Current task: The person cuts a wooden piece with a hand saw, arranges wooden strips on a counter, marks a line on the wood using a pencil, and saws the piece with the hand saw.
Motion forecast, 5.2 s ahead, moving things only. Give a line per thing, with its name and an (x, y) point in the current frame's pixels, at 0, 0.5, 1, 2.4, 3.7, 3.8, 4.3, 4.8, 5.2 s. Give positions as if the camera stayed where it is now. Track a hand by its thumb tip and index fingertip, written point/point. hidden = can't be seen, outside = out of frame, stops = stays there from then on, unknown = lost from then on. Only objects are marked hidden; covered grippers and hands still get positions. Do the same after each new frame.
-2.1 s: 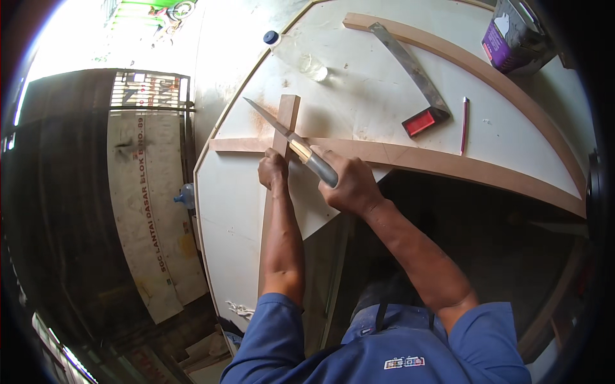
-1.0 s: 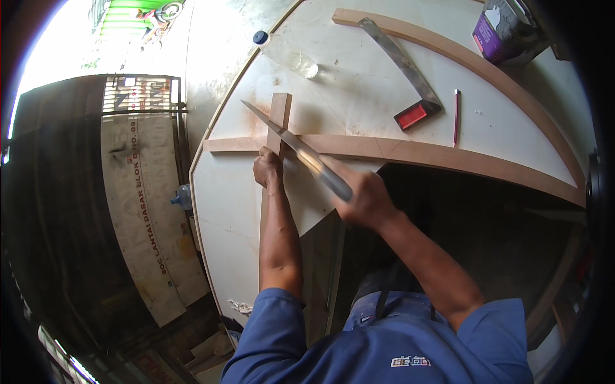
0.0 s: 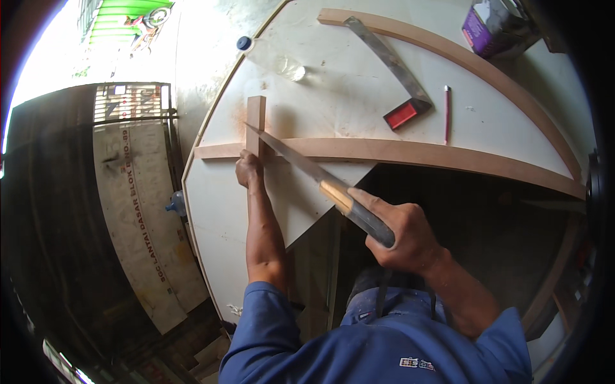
hand saw with wooden handle: (315, 173) (275, 160) (275, 152) (266, 129) (308, 171) (285, 158) (281, 157) (306, 124) (429, 67)
long wooden strip with mitred end: (251, 240) (252, 249) (254, 246) (258, 241) (253, 246) (252, 246) (255, 243) (255, 251) (268, 237)
left hand: (242, 154)/(251, 165) (246, 155)/(254, 165) (248, 155)/(257, 165) (249, 153)/(257, 162) (245, 154)/(254, 164) (246, 153)/(255, 163) (246, 154)/(254, 164) (249, 149)/(258, 156) (233, 213)/(235, 217)
right hand: (371, 239)/(356, 197) (348, 205)/(330, 171) (348, 203)/(330, 169) (335, 187)/(318, 152) (383, 226)/(364, 185) (365, 208)/(344, 170) (361, 206)/(342, 171) (448, 213)/(435, 168) (498, 131)/(499, 137)

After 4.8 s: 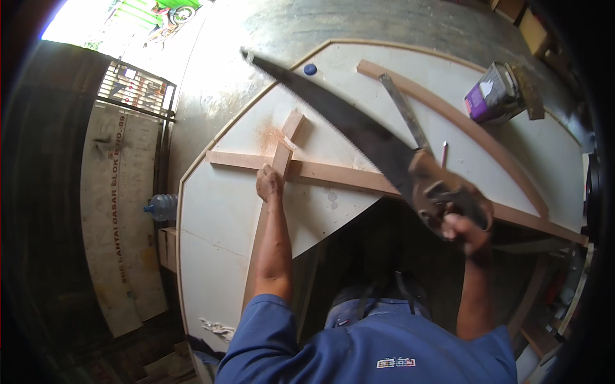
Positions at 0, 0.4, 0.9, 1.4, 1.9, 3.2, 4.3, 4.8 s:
hand saw with wooden handle: (380, 146) (453, 126) (450, 117) (421, 118) stops
long wooden strip with mitred end: (256, 259) (269, 249) (269, 249) (247, 328) (249, 338) (263, 375) stops
left hand: (273, 162)/(276, 171) (241, 218)/(239, 223) (257, 335)/(259, 338) (265, 355)/(258, 361) (253, 354)/(237, 353) outside stops
right hand: (457, 220)/(449, 192) (488, 177)/(488, 181) (487, 135)/(488, 136) (279, 251)/(254, 238) (269, 288)/(251, 279) (272, 351)/(263, 347) stops

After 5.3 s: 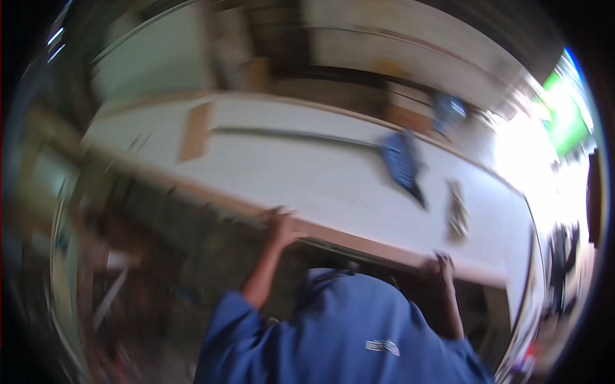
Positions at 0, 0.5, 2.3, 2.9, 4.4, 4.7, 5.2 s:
long wooden strip with mitred end: (327, 234) (353, 242) (300, 227) (311, 224) (392, 213) stops
left hand: (300, 234)/(289, 213) (247, 202)/(235, 206) (244, 200)/(237, 209) (247, 197)/(241, 206) (431, 306)/(432, 295) (408, 306)/(403, 297) (449, 319)/(445, 309)
right hand: (429, 265)/(435, 252) (435, 249)/(438, 267) (441, 252)/(438, 255) (449, 249)/(443, 252) (387, 377)/(386, 375) (374, 378)/(374, 377) outside

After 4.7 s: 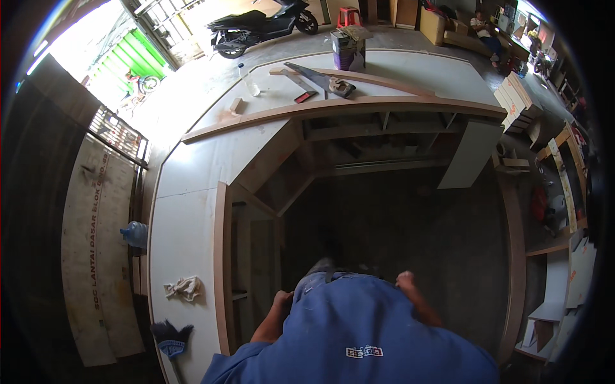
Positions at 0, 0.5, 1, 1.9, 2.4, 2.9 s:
long wooden strip: (351, 104) (351, 104) (351, 104) (351, 104) (312, 110) (314, 115)
left hand: (295, 290)/(288, 296) (307, 218)/(298, 224) (298, 184)/(291, 191) (322, 124)/(307, 123) (314, 115)/(300, 109) (236, 158)/(228, 165)
right hand: (395, 278)/(394, 277) (408, 241)/(408, 242) (389, 161)/(387, 162) (365, 100)/(369, 101) (382, 104)/(386, 105) (370, 110)/(375, 112)

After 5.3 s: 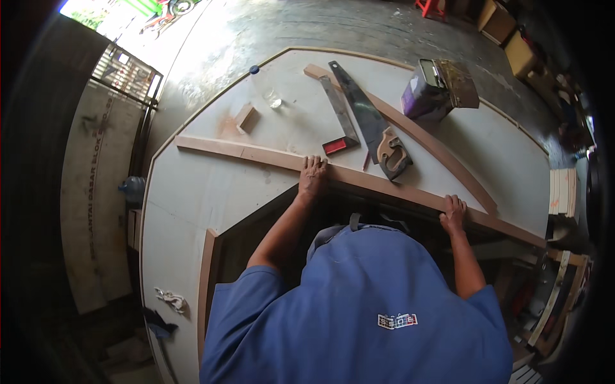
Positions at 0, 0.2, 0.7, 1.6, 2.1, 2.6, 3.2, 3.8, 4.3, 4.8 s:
long wooden strip: (370, 182) (370, 182) (375, 184) (363, 184) (482, 163) (568, 278) (551, 305) (516, 342) (515, 309) (471, 263)
left hand: (325, 180)/(324, 162) (345, 192)/(336, 177) (349, 174)/(345, 185) (362, 166)/(356, 165) (488, 250)/(470, 219) (547, 299)/(543, 269) (537, 319)/(538, 291) (545, 338)/(552, 325) (542, 326)/(550, 310) (479, 277)/(485, 261)
right hand: (443, 213)/(445, 196) (437, 214)/(441, 195) (428, 208)/(429, 195) (419, 232)/(429, 220) (431, 236)/(452, 229) (445, 312)/(492, 284) (491, 327)/(505, 311) (497, 338)/(505, 325) (493, 341)/(498, 330) (492, 326)/(504, 321)

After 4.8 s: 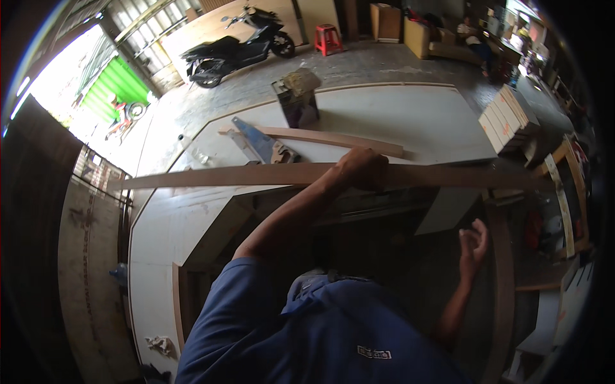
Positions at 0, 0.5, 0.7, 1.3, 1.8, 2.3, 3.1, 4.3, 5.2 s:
long wooden strip: (351, 175) (290, 183) (278, 185) (272, 186) (279, 185) (256, 198) (213, 250) (212, 217) (229, 211)
shorter wooden strip: (319, 137) (319, 137) (319, 137) (295, 140) (288, 128) (253, 114) (227, 206) (222, 196) (222, 196)
left hand: (378, 186)/(378, 172) (300, 191)/(299, 181) (284, 191)/(286, 182) (278, 189)/(277, 183) (287, 187)/(286, 183) (264, 202)/(265, 193) (208, 257)/(209, 248) (205, 227)/(206, 217) (213, 224)/(214, 216)
right hand: (462, 233)/(475, 220) (396, 170)/(404, 154) (368, 155)/(372, 141) (350, 155)/(349, 142) (347, 139)/(347, 128) (314, 131)/(314, 121) (258, 209)/(258, 199) (286, 191)/(280, 173) (302, 190)/(294, 178)

